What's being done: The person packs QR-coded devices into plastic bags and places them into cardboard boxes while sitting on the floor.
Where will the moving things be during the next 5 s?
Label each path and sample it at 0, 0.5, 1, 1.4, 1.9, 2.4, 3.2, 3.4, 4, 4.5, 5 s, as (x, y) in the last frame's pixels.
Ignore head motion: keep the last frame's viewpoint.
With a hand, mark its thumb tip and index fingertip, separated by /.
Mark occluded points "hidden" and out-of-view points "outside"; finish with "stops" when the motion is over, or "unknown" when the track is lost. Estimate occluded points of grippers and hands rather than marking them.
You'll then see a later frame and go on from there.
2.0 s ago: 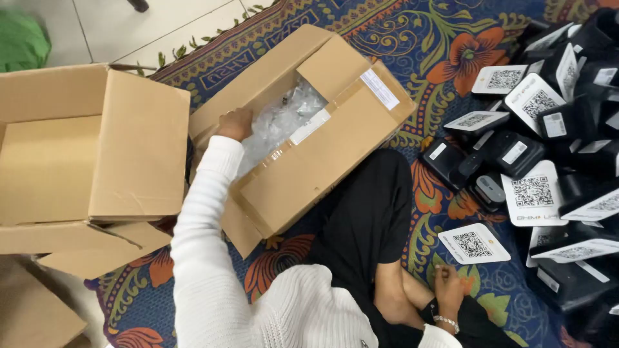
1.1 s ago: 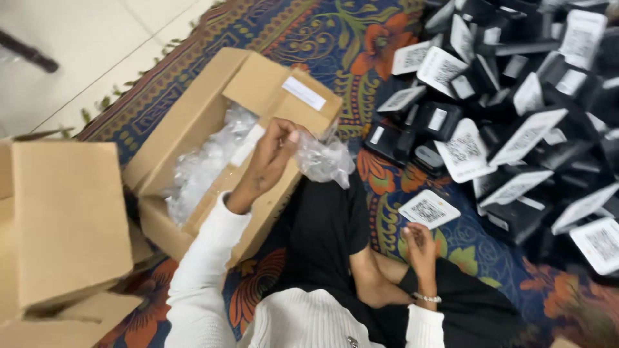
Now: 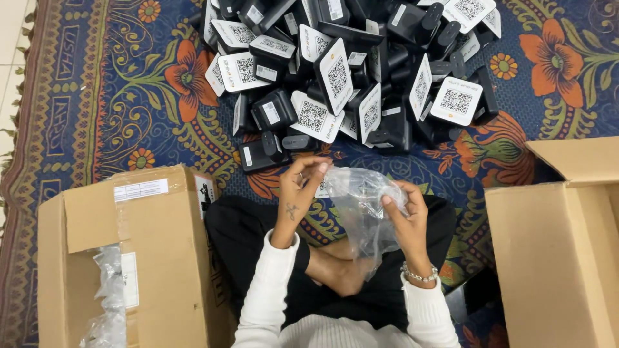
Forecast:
clear plastic bag: (364, 208) (335, 195) (337, 198) (365, 190) (354, 203) (358, 202) (360, 161) (343, 153) (341, 156) (337, 170) (313, 168)
left hand: (323, 168)/(326, 161) (276, 154)/(282, 154) (284, 169)/(283, 167) (314, 179)/(317, 178) (355, 173)/(353, 172) (318, 158)/(322, 158) (295, 139)/(302, 138) (287, 139)/(292, 131) (293, 179)/(294, 178) (285, 190)/(278, 184) (261, 201)/(261, 191)
right hand: (386, 198)/(393, 186) (374, 212)/(381, 182) (381, 193)/(378, 191) (421, 169)/(420, 170) (391, 175)/(393, 160) (402, 199)/(413, 178) (421, 142)/(426, 136) (408, 137)/(406, 130) (390, 170)/(397, 154) (392, 182)/(397, 160) (377, 148)/(386, 134)

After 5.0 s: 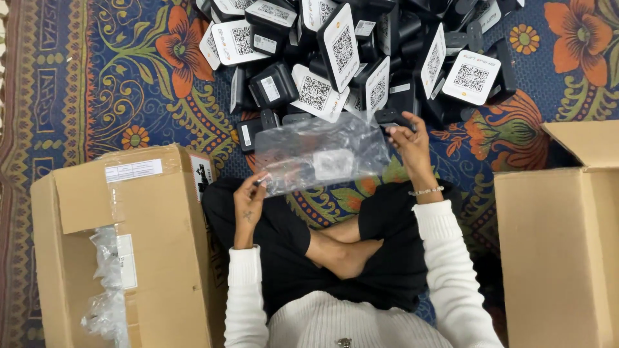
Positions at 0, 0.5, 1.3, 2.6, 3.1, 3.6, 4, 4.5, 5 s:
clear plastic bag: (321, 152) (308, 160) (289, 153) (259, 154) (272, 145) (294, 149) (309, 155) (325, 167) (349, 182)
black device with white QR panel: (334, 164) (334, 164) (334, 164) (334, 164) (380, 153) (362, 159) (363, 183) (338, 177) (342, 173)
left hand: (266, 185)/(267, 175) (259, 195)/(263, 184) (340, 209)/(319, 177) (299, 180)/(295, 169) (291, 159)/(290, 139) (313, 178)/(322, 141) (321, 196)/(329, 152) (365, 217)/(382, 179) (369, 235)/(392, 210)
right hand: (391, 131)/(402, 115) (364, 122)/(360, 125) (324, 169)/(324, 151) (326, 158)/(325, 136) (404, 142)/(403, 139) (386, 151)/(370, 152) (379, 183)/(385, 170) (368, 199)/(379, 178) (349, 204)/(348, 185)

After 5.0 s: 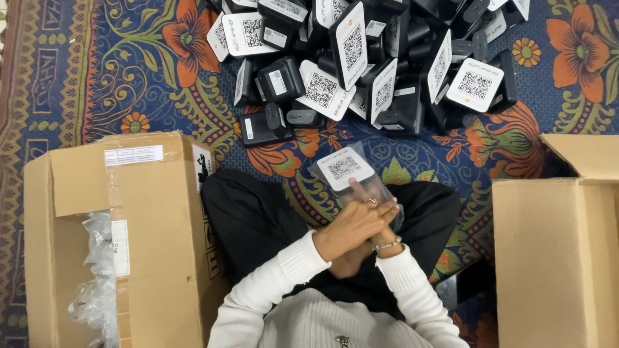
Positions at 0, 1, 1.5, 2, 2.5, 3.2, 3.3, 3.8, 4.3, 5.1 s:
clear plastic bag: (352, 178) (355, 180) (363, 163) (352, 162) (345, 163) (330, 168) (333, 173) (324, 185) (458, 171) (596, 202)
black device with white QR panel: (345, 169) (348, 170) (362, 165) (351, 162) (345, 164) (332, 169) (334, 173) (325, 184) (462, 174) (594, 200)
left hand: (371, 230)/(396, 206) (342, 198)/(336, 197) (330, 168)/(325, 151) (331, 155)/(329, 150) (323, 159)/(345, 127) (331, 192)/(332, 169) (329, 183)/(328, 148) (323, 180)/(311, 169) (431, 186)/(432, 163) (438, 223)/(439, 214)
right hand: (350, 200)/(350, 181) (395, 178)/(382, 168) (400, 167)/(401, 154) (378, 157)/(391, 158) (370, 160)/(356, 145) (339, 174)/(339, 142) (335, 182)/(331, 153) (332, 188)/(337, 177) (474, 188)/(484, 182) (604, 206)/(615, 208)

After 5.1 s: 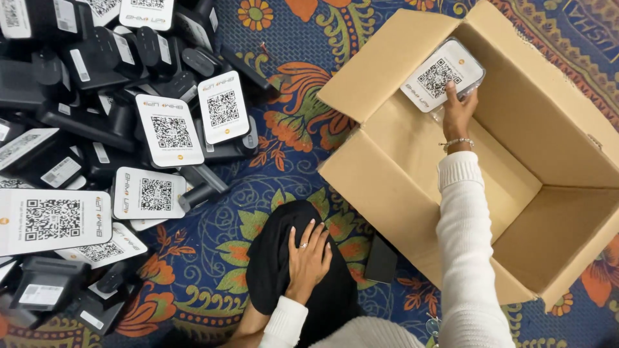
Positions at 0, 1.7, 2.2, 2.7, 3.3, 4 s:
clear plastic bag: (445, 76) (424, 89) stops
black device with white QR panel: (442, 76) (424, 89) stops
black device with white QR panel: (104, 303) (104, 303) (104, 303) (104, 303) (127, 310) (201, 270)
left hand: (328, 244)/(325, 232) (337, 267)/(339, 255) (215, 289)/(206, 279) (137, 283)/(108, 285) (132, 307)/(99, 318) (185, 279)/(195, 256)

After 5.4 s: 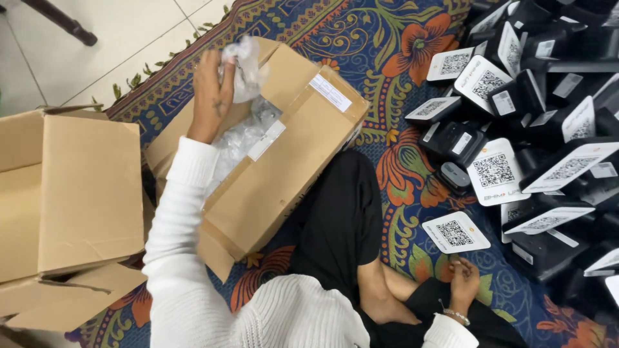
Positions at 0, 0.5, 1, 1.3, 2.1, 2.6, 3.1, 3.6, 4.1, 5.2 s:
clear plastic bag: (245, 68) (469, 202) (490, 276) (469, 285) (469, 255) (455, 255) (460, 249) (471, 309) (472, 313) (471, 290)
left hand: (233, 63)/(229, 69) (452, 167)/(456, 172) (468, 231)/(471, 227) (464, 239)/(465, 238) (459, 249)/(459, 243) (438, 239)/(438, 234) (444, 248)/(444, 241) (444, 271)/(451, 261) (440, 270)/(445, 266) (504, 284)/(509, 273)
right hand: (459, 261)/(464, 258) (498, 281)/(514, 276) (480, 295)/(515, 299) (446, 308)/(470, 309) (480, 306)/(473, 300) (506, 318)/(498, 314) (472, 306)/(469, 306) (548, 343)/(543, 339) (549, 344)/(547, 343) (510, 295)/(512, 296)

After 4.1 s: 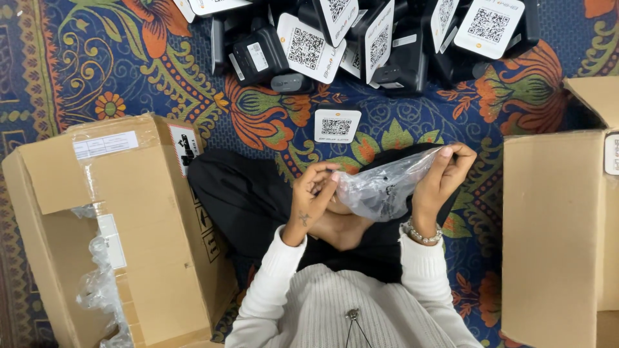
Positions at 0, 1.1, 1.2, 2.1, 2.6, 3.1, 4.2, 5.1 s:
clear plastic bag: (383, 186) (362, 174) (361, 168) (356, 167) (392, 190) (409, 160) (399, 182) (394, 192)
left hand: (335, 178)/(337, 169) (372, 149)/(368, 135) (375, 139)/(371, 136) (287, 130)/(292, 132) (328, 145)/(331, 141) (350, 135)/(347, 118) (319, 192)/(319, 191) (334, 179)/(338, 169)
right hand: (448, 150)/(448, 149) (395, 142)/(398, 140) (395, 137)/(395, 132) (426, 163)/(432, 158) (465, 192)/(477, 190) (501, 158)/(493, 155) (446, 235)/(446, 214) (437, 219)/(429, 214)

